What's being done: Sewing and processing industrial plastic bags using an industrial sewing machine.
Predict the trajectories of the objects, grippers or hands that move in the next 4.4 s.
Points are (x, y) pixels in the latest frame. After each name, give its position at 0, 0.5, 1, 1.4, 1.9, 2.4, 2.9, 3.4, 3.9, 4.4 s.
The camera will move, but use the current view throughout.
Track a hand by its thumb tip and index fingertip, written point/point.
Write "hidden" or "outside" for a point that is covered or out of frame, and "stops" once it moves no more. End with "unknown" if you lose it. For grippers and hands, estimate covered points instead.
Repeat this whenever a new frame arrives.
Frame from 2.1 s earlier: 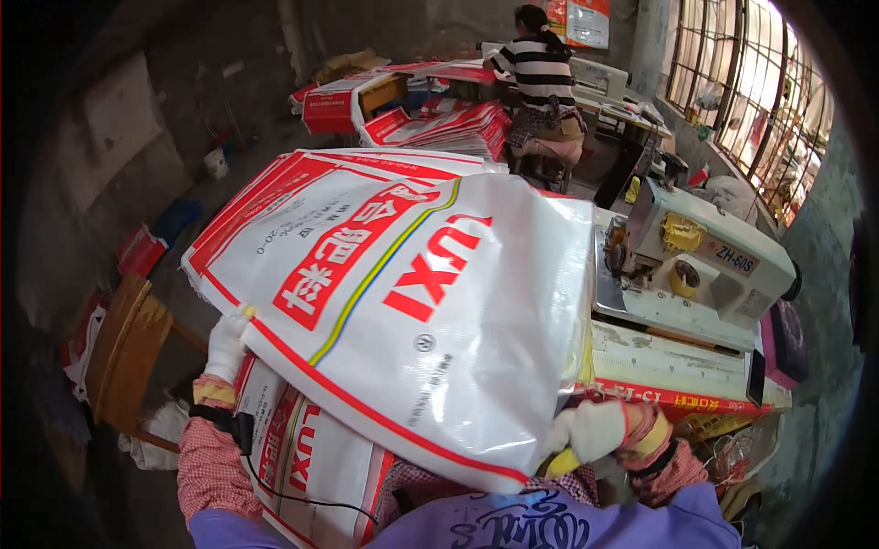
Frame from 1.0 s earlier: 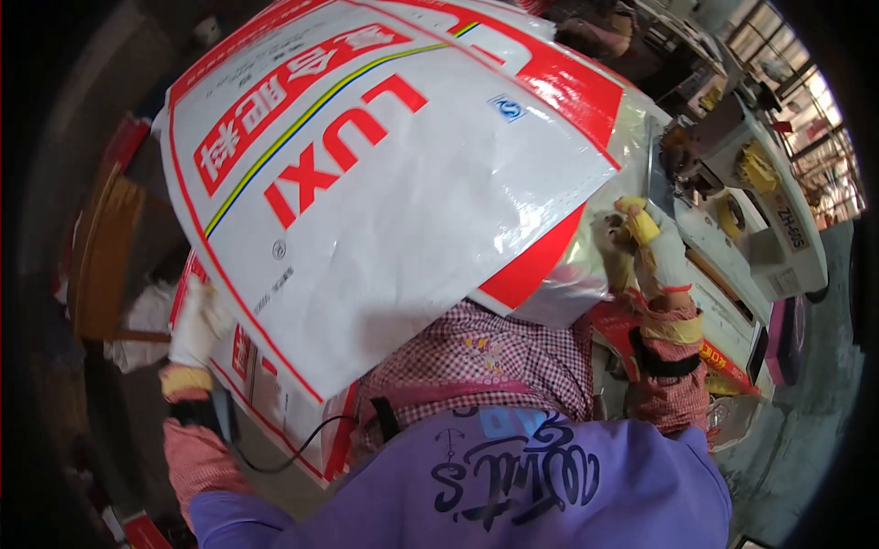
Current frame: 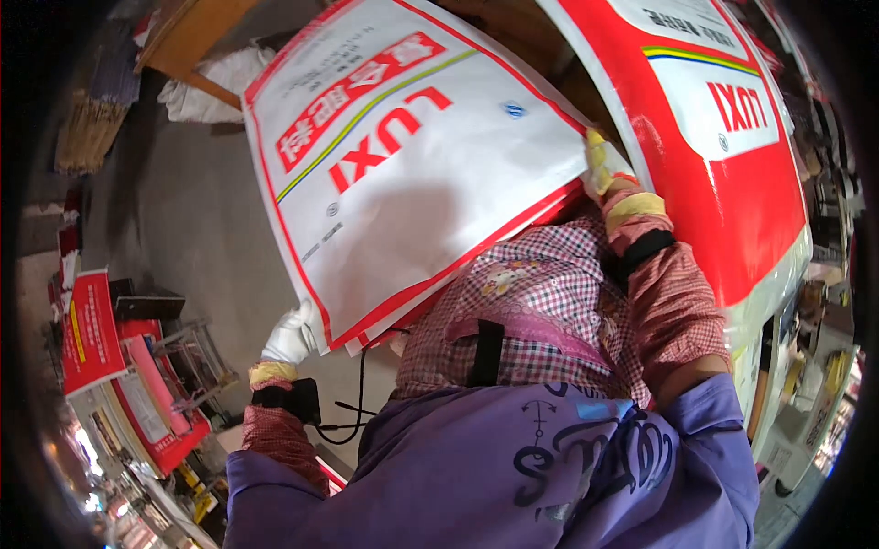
white and red LUXI fertilizer bag: (391, 144) (413, 141) (386, 150) (353, 169) (310, 196) (337, 182) (342, 180) (379, 158) (415, 147) (766, 380)
white and red LUXI fertilizer bag: (707, 110) (707, 110) (707, 110) (707, 110) (707, 110) (707, 110) (707, 110) (707, 110) (707, 110) (735, 145)
left hand: (303, 308)/(311, 310) (341, 287)/(318, 276) (419, 294)/(410, 277) (403, 292)/(394, 275) (375, 251)/(375, 242) (386, 273)/(386, 265) (414, 290)/(409, 293) (421, 304)/(414, 301) (424, 308)/(423, 307) (462, 353)/(449, 335)
right hand: (581, 147)/(577, 125) (615, 140)/(611, 133) (599, 152)/(598, 152) (539, 180)/(532, 183) (448, 184)/(442, 197) (475, 206)/(474, 206) (451, 229)/(448, 228) (556, 144)/(557, 148) (608, 130)/(597, 127) (659, 287)/(662, 266)

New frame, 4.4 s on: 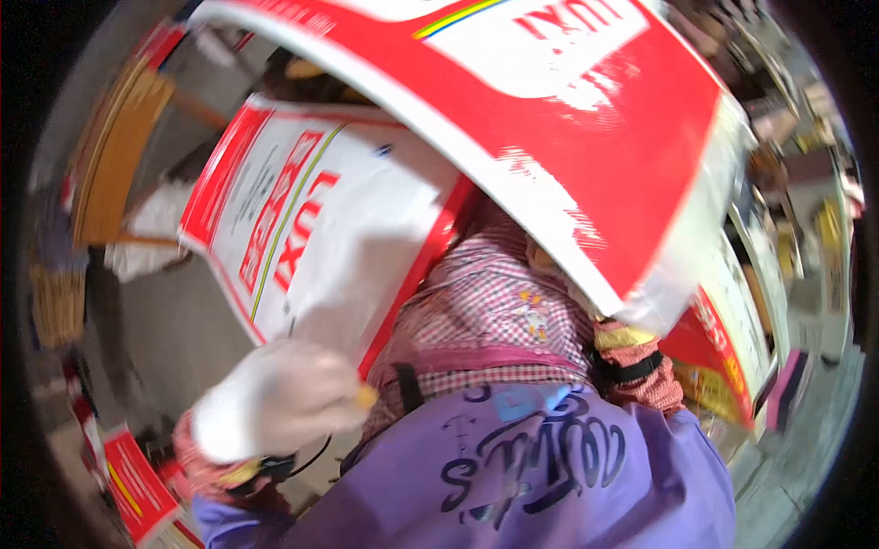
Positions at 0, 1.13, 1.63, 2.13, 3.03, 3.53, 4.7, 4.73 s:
white and red LUXI fertilizer bag: (549, 69) (776, 148) (780, 136) (727, 75) (673, 91) (648, 45) (679, 108) (666, 100)
left hand: (353, 420)/(345, 407) (699, 196)/(680, 191) (733, 109)/(730, 106) (597, 296)/(610, 290) (736, 66)/(739, 65) unknown
right hand: (583, 248)/(578, 224) (666, 230)/(652, 219) (723, 235)/(739, 208) (682, 69)/(671, 60) (637, 107)/(619, 97) (459, 166)/(449, 146) (727, 198)/(720, 181) (736, 185)/(728, 165)

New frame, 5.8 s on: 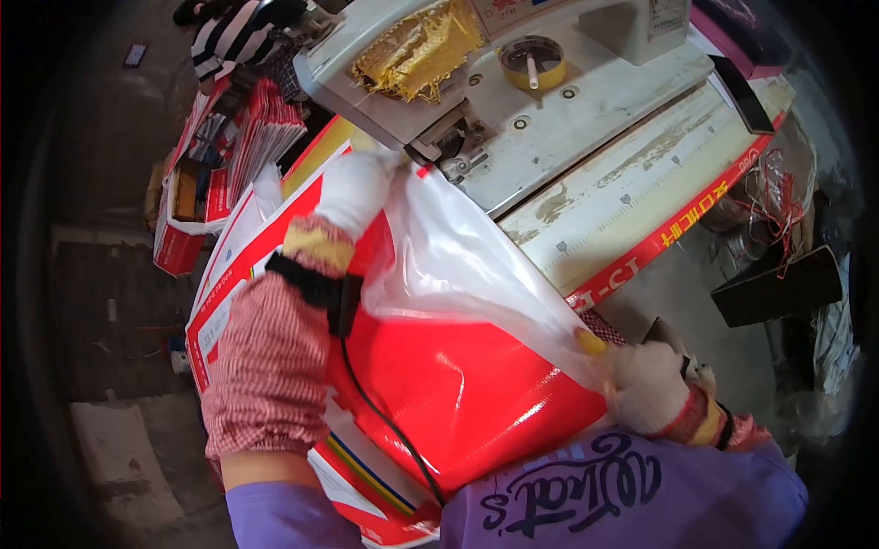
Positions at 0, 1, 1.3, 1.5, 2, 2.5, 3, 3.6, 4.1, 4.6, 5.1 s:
white and red LUXI fertilizer bag: (412, 364) (400, 245) (341, 283) (343, 308) (310, 282) (335, 278) (337, 301) (283, 241) (315, 300) (275, 297) (323, 274)
left hand: (392, 170)/(391, 168) (558, 446)/(517, 411) (332, 509)/(317, 492) (514, 497)/(506, 490) (512, 444)/(499, 436) (530, 462)/(528, 458) (531, 454)/(523, 446) (462, 398)/(450, 381) (518, 444)/(508, 441) (523, 421)/(524, 403) (360, 311)/(346, 316)
right hand: (594, 385)/(589, 368) (437, 204)/(430, 197) (434, 216)/(428, 201) (460, 300)/(452, 285) (452, 252)/(452, 241) (487, 363)/(482, 337) (475, 255)/(480, 242) (437, 246)/(438, 238) (458, 276)/(457, 266) (472, 239)/(461, 253) (420, 261)/(429, 249)

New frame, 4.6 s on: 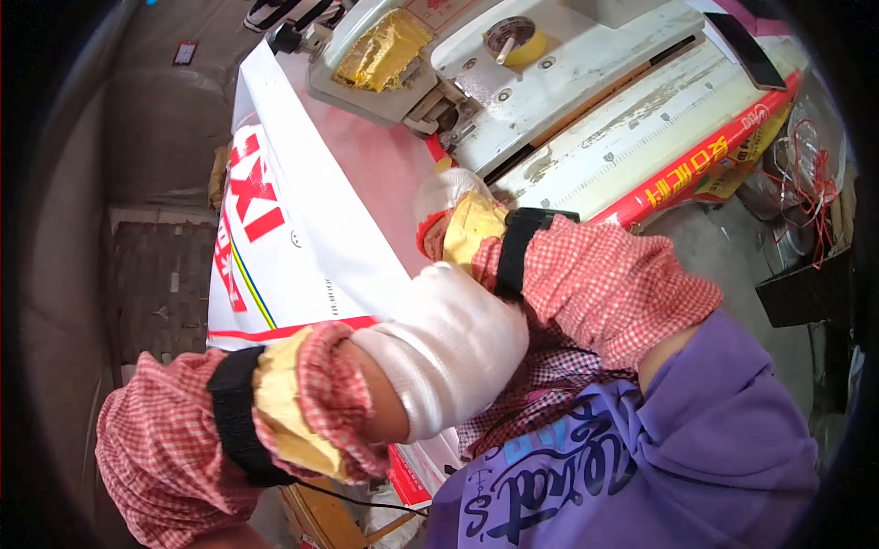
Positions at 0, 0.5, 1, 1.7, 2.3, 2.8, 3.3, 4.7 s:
white and red LUXI fertilizer bag: (302, 226) (340, 211) (310, 202) (297, 175) (240, 247) (224, 244) (244, 269) (317, 364)
left hand: (479, 343)/(485, 328) (332, 215)/(323, 217) (493, 337)/(491, 330) (446, 182)/(449, 178) (227, 350)/(225, 346) (234, 310)/(225, 284) (238, 347)/(230, 335) (314, 404)/(324, 405)
right hand: (484, 196)/(472, 208) (439, 215)/(448, 205) (459, 225)/(467, 214) (461, 189)/(452, 171) (420, 208)/(406, 197) (340, 300)/(344, 296) (388, 357)/(380, 346) (371, 389)/(390, 398)

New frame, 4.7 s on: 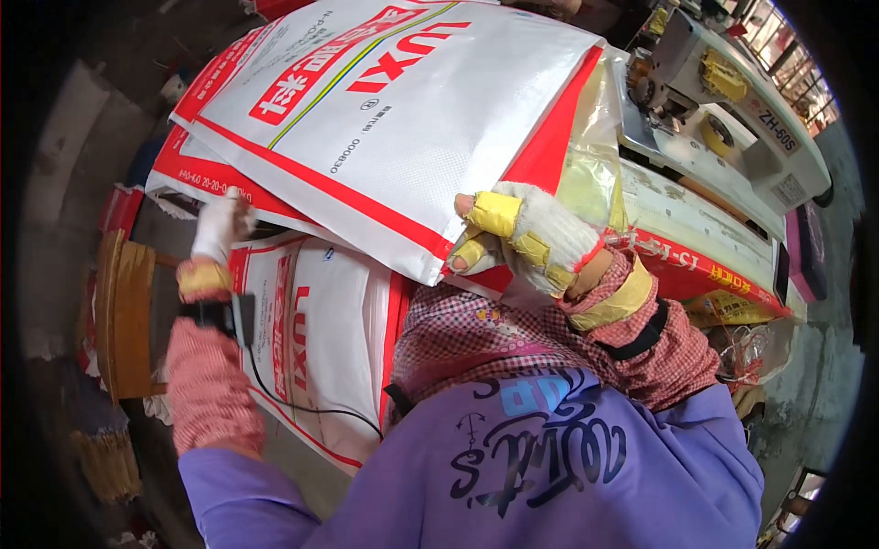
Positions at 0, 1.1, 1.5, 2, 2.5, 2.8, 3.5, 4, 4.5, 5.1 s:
white and red LUXI fertilizer bag: (398, 117) (366, 156) (364, 147) (376, 125) (427, 94) (432, 93) (525, 48) (504, 28) (497, 41) (485, 60)
left hand: (219, 196)/(229, 207) (314, 296)/(356, 277) (325, 278)/(361, 256) (385, 243)/(404, 253) (409, 238)/(437, 261) (444, 243)/(456, 277) (535, 53)/(539, 58) (563, 204)/(565, 199) (624, 185)/(614, 178) (588, 193)/(590, 195)
right hand: (457, 205)/(454, 236) (408, 335)/(399, 318) (395, 333)/(378, 316) (464, 299)/(438, 280) (490, 279)/(495, 272) (535, 271)/(539, 264) (586, 146)/(578, 142) (622, 171)/(613, 171) (608, 202)/(600, 204) (615, 200)/(603, 211)

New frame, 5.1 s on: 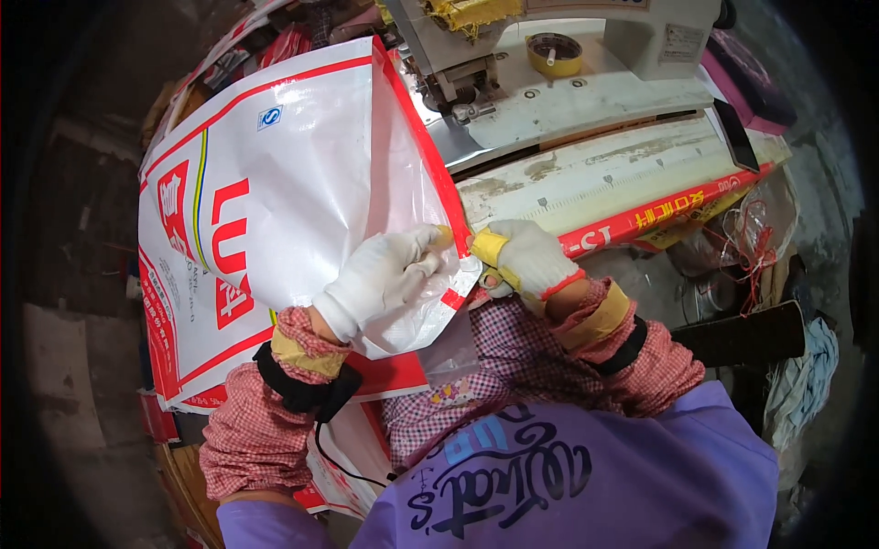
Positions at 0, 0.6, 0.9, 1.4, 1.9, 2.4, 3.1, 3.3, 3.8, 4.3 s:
white and red LUXI fertilizer bag: (268, 226) (269, 223) (271, 221) (270, 225) (268, 236) (277, 234) (291, 225) (278, 238) (291, 227) (280, 216)
left hand: (435, 263)/(448, 255) (449, 274)/(459, 272) (446, 263)/(462, 235) (426, 251)/(443, 238) (445, 276)/(462, 272) (452, 299)/(462, 287) (478, 286)/(478, 262) (473, 278)/(470, 265) (482, 243)/(476, 227) (451, 217)/(454, 203)
right hand: (477, 240)/(477, 253) (458, 273)/(465, 254) (461, 279)/(473, 255) (476, 274)/(476, 271) (477, 271)/(485, 274) (486, 280)/(493, 279) (489, 281)/(488, 292) (477, 286)/(479, 295) (492, 280)/(491, 286) (482, 237)/(486, 244)

